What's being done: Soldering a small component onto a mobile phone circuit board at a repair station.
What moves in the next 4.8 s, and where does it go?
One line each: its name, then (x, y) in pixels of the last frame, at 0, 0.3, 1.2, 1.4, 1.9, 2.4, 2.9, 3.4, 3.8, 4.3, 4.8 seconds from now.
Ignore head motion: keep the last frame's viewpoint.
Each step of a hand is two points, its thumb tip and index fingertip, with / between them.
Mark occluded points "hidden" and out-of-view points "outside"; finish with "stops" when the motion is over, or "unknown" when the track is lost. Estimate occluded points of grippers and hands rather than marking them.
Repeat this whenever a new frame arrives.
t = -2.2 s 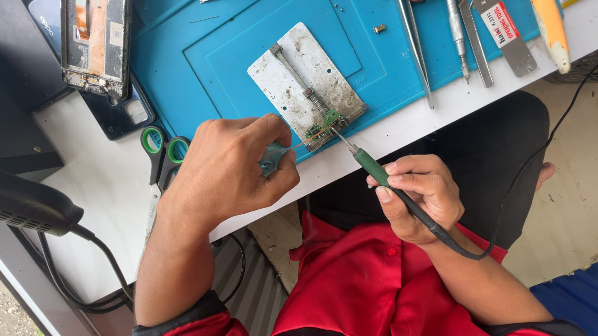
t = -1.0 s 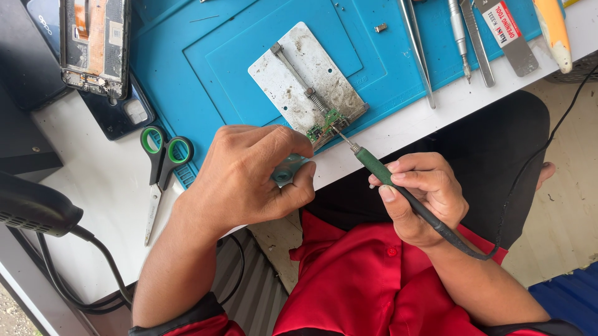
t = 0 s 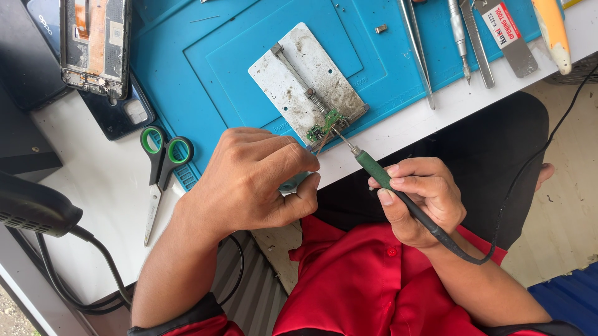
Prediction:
green-handled soldering iron: (385, 180) (385, 180) (385, 181) (385, 182) (384, 180) (386, 178) (387, 179) (388, 176) (394, 170) (395, 167) (396, 164)
teal flux bottle with needle tip: (293, 182) (293, 183) (293, 184) (293, 182) (289, 180) (290, 180) (291, 182) (283, 173) (273, 162) (273, 161) (279, 166)
left hand: (311, 169)/(310, 171) (313, 171)/(311, 171) (313, 171)/(309, 172) (311, 169)/(309, 170) (307, 166)/(309, 167) (309, 165)/(309, 167) (310, 168)/(309, 171) (303, 156)/(301, 158) (295, 144)/(293, 145) (294, 143)/(291, 146) (296, 148)/(297, 151)
right hand: (386, 190)/(395, 185) (385, 191)/(396, 186) (387, 192)/(396, 187) (387, 191)/(397, 187) (387, 190)/(396, 186) (389, 190)/(397, 184) (391, 192)/(400, 187) (393, 189)/(402, 182) (400, 181)/(409, 171) (400, 176)/(409, 166) (401, 173)/(410, 164)

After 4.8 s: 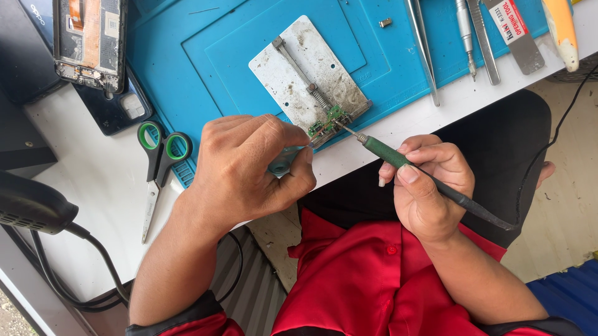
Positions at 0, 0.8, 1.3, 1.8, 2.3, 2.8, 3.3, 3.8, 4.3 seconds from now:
teal flux bottle with needle tip: (282, 162) (292, 177) (291, 175) (294, 172) (294, 172) (295, 172) (297, 170) stops
left hand: (299, 144)/(300, 148) (312, 158)/(311, 164) (310, 155)/(309, 161) (309, 152)/(308, 160) (311, 151)/(307, 158) (314, 153)/(310, 157) (318, 153)/(311, 156) stops

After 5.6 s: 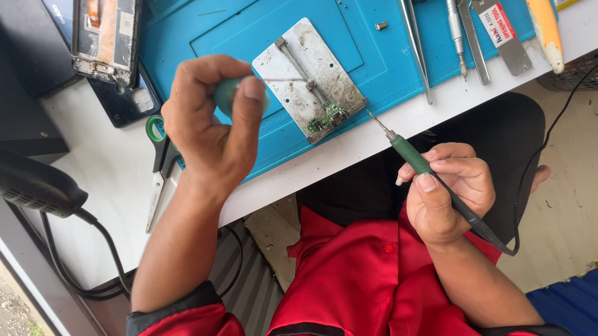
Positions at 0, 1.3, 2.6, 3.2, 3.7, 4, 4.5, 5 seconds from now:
green-handled soldering iron: (420, 165) outside (561, 160) (526, 172) (530, 173) (527, 166) (524, 161) (519, 158)
teal flux bottle with needle tip: (234, 96) (182, 16) (188, 28) stops
small metal connector component: (381, 26) (381, 26) (381, 26) (381, 26) (389, 41) (395, 50) (405, 68) (347, 120)
left hand: (250, 79)/(240, 71) (211, 10)/outside (200, 19)/outside (255, 23)/(246, 4) (377, 31)/(368, 15) (379, 24)/(368, 20) (400, 61)/(395, 54) (341, 118)/(331, 117)
right hand: (425, 176)/(438, 168) outside (556, 168)/(564, 169) (557, 192)/(541, 171) (557, 186)/(532, 168) (550, 178)/(528, 159) (548, 172)/(528, 155) (542, 170)/(524, 155)

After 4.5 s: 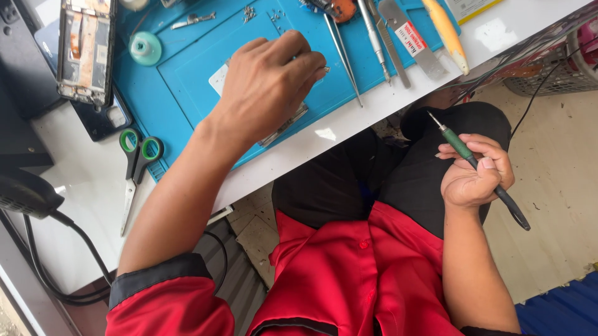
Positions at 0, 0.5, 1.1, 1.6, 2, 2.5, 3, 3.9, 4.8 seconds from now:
small metal connector component: (326, 70) (283, 117) (281, 118) (283, 116) (283, 117) hidden hidden hidden hidden
left hand: (323, 65)/(319, 59) (278, 115)/(271, 115) (273, 113)/(259, 137) (273, 113)/(263, 133) (277, 115)/(265, 130) (290, 123)/(270, 122) (298, 126)/(273, 124) (298, 129)/(278, 118) (292, 125)/(278, 122)
right hand: (485, 160)/(469, 147) (481, 159)/(467, 147) (475, 157)/(462, 147) stops

